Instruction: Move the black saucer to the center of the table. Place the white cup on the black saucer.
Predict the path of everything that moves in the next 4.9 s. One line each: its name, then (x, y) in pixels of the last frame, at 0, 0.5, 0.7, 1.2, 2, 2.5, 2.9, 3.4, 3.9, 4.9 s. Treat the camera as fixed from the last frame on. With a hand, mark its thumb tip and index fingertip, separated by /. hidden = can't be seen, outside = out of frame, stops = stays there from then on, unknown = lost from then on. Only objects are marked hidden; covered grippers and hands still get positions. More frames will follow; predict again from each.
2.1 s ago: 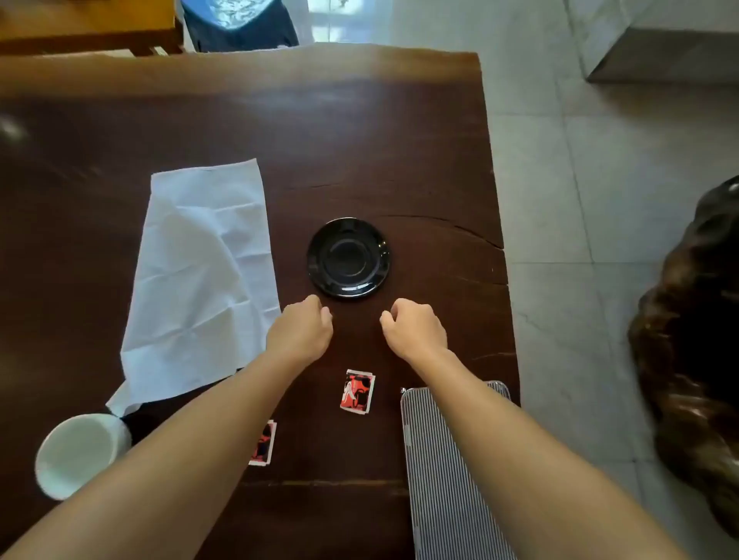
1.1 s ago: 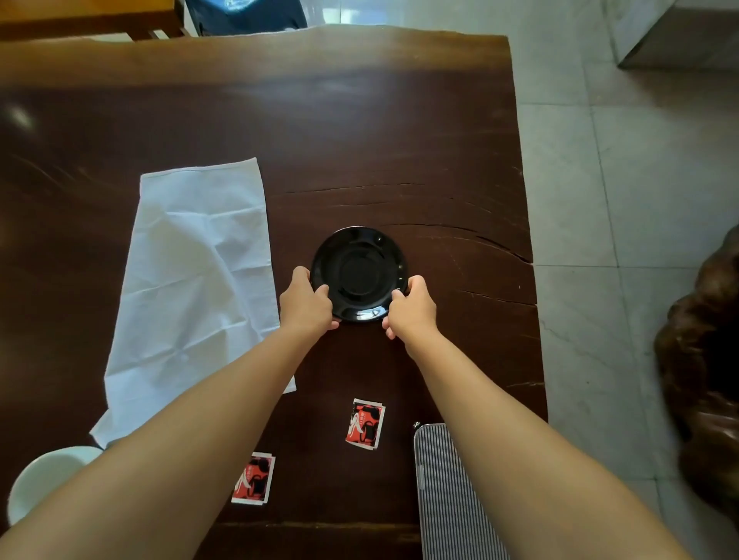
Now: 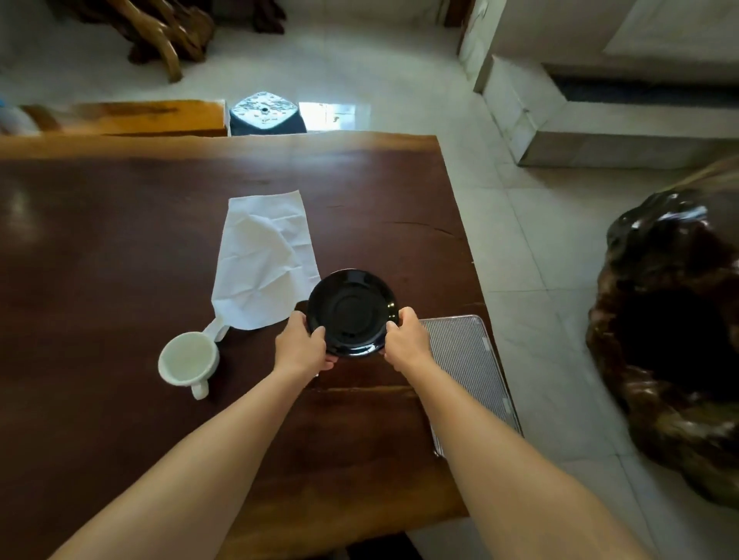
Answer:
black saucer: (352, 313) (342, 378) (357, 381) (387, 393) (386, 390) (384, 388) (375, 374) stops
white cup: (189, 360) (189, 360) (189, 360) (189, 360) (189, 360) (189, 360) (189, 360) (189, 360) (189, 360) (218, 352)
left hand: (320, 327)/(317, 324) (307, 392)/(302, 387) (322, 395)/(319, 390) (358, 406)/(353, 403) (361, 406)/(355, 402) (358, 409)/(349, 401) (357, 419)/(341, 403) (242, 414)/(248, 414) (145, 413)/(147, 400) (215, 380)/(204, 344)
right hand: (390, 323)/(389, 322) (385, 390)/(385, 397) (398, 392)/(400, 400) (418, 401)/(424, 403) (416, 398)/(425, 398) (417, 398)/(423, 401) (421, 399)/(422, 402) (308, 362)/(311, 365) (222, 372)/(225, 356) (232, 371)/(241, 346)

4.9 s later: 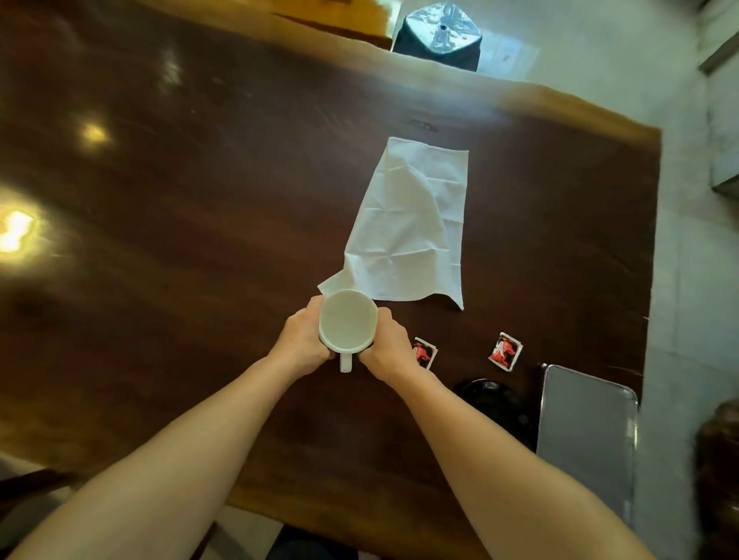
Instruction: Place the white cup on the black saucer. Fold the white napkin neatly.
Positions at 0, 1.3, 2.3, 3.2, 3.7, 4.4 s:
white cup: (348, 322) (497, 426) stops
white napkin: (411, 223) (411, 223) (411, 223) (411, 223) (408, 225) (430, 202)
left hand: (337, 351)/(335, 306) (502, 465)/(492, 403) (492, 457)/(487, 400) (423, 333)/(420, 325) (353, 308)/(355, 295) (326, 168)/(343, 167)
right hand: (355, 347)/(369, 322) (501, 465)/(520, 415) (497, 464)/(517, 417) (483, 346)/(484, 325) (447, 297)/(443, 295) (570, 199)/(560, 195)

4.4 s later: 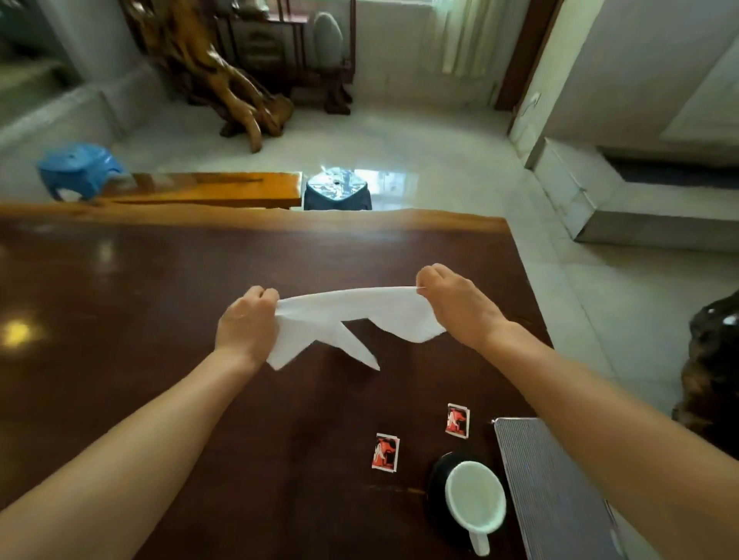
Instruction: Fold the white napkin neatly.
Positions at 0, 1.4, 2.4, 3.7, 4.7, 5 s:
white napkin: (346, 314) (351, 293) (348, 341) stops
left hand: (259, 313)/(272, 308) (226, 323)/(250, 295) (267, 313)/(268, 328) (320, 342)/(316, 322) (339, 353)/(325, 324) (340, 359)/(325, 326)
right hand: (428, 291)/(422, 289) (484, 299)/(475, 301) (424, 305)/(429, 304) (335, 342)/(339, 320) (342, 336)/(344, 318) (356, 311)/(360, 296)

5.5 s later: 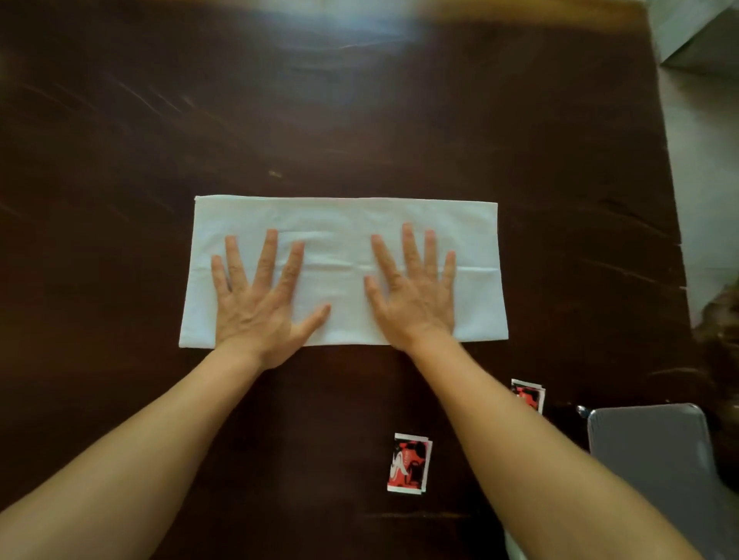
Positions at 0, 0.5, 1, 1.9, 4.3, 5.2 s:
left hand: (325, 306)/(296, 242) (257, 297)/(224, 248) (299, 378)/(281, 331) (280, 388)/(233, 342) (373, 420)/(358, 376) (224, 365)/(193, 350)
right hand: (373, 277)/(382, 234) (456, 272)/(469, 231) (307, 387)/(316, 336) (458, 364)/(490, 330) (243, 319)/(254, 337) (379, 363)/(374, 366)

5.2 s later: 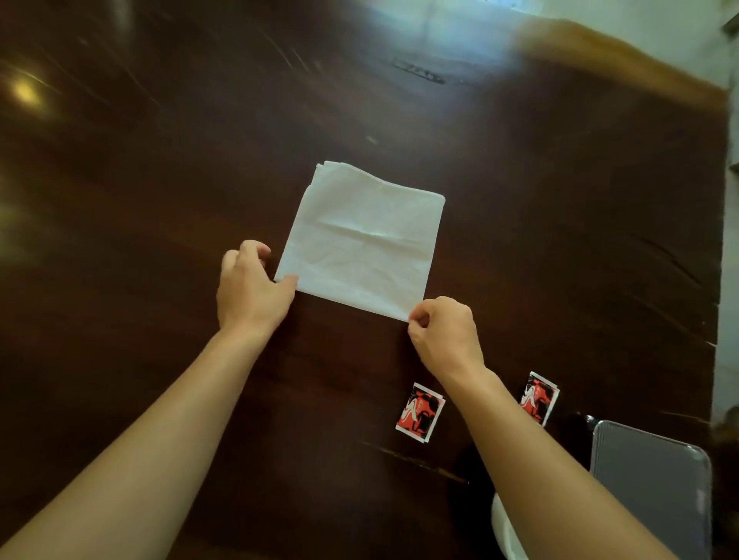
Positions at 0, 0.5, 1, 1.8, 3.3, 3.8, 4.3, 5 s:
white napkin: (365, 240) (365, 240) (366, 248) (367, 236) (373, 242) (385, 244) (469, 123) (437, 223)
left hand: (291, 272)/(269, 253) (338, 271)/(313, 232) (338, 274)/(313, 232) (336, 270)/(312, 230) (335, 223)/(316, 209) (351, 190)/(371, 166) (386, 96)/(394, 91) (386, 190)/(377, 199)
right hand: (417, 314)/(411, 317) (331, 185)/(340, 160) (331, 178)/(325, 160) (298, 190)/(312, 155) (418, 223)/(432, 192) (442, 205)/(436, 201) (561, 172)/(543, 159) (508, 231)/(501, 241)

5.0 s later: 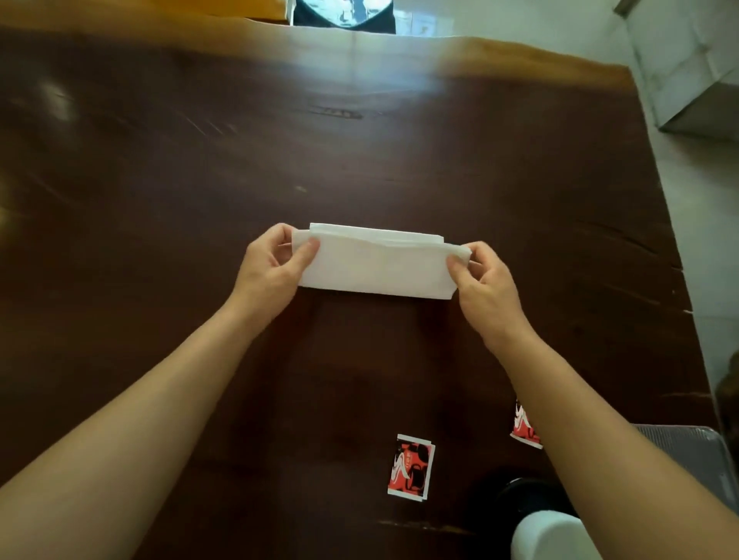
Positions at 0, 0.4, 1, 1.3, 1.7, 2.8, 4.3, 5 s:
white napkin: (378, 262) (375, 265) (384, 267) (383, 267) (378, 272) (378, 272) (370, 335) (388, 340)
left hand: (316, 241)/(310, 253) (314, 223)/(307, 245) (322, 221)/(312, 234) (324, 227)/(309, 233) (361, 266)/(351, 228) (368, 308)/(353, 261) (400, 375)/(375, 322) (375, 332)/(377, 300)
right hand: (451, 253)/(448, 263) (447, 244)/(447, 256) (457, 242)/(455, 255) (454, 236)/(462, 242) (359, 257)/(371, 228) (424, 286)/(458, 267) (390, 332)/(397, 335) (375, 395)/(366, 365)

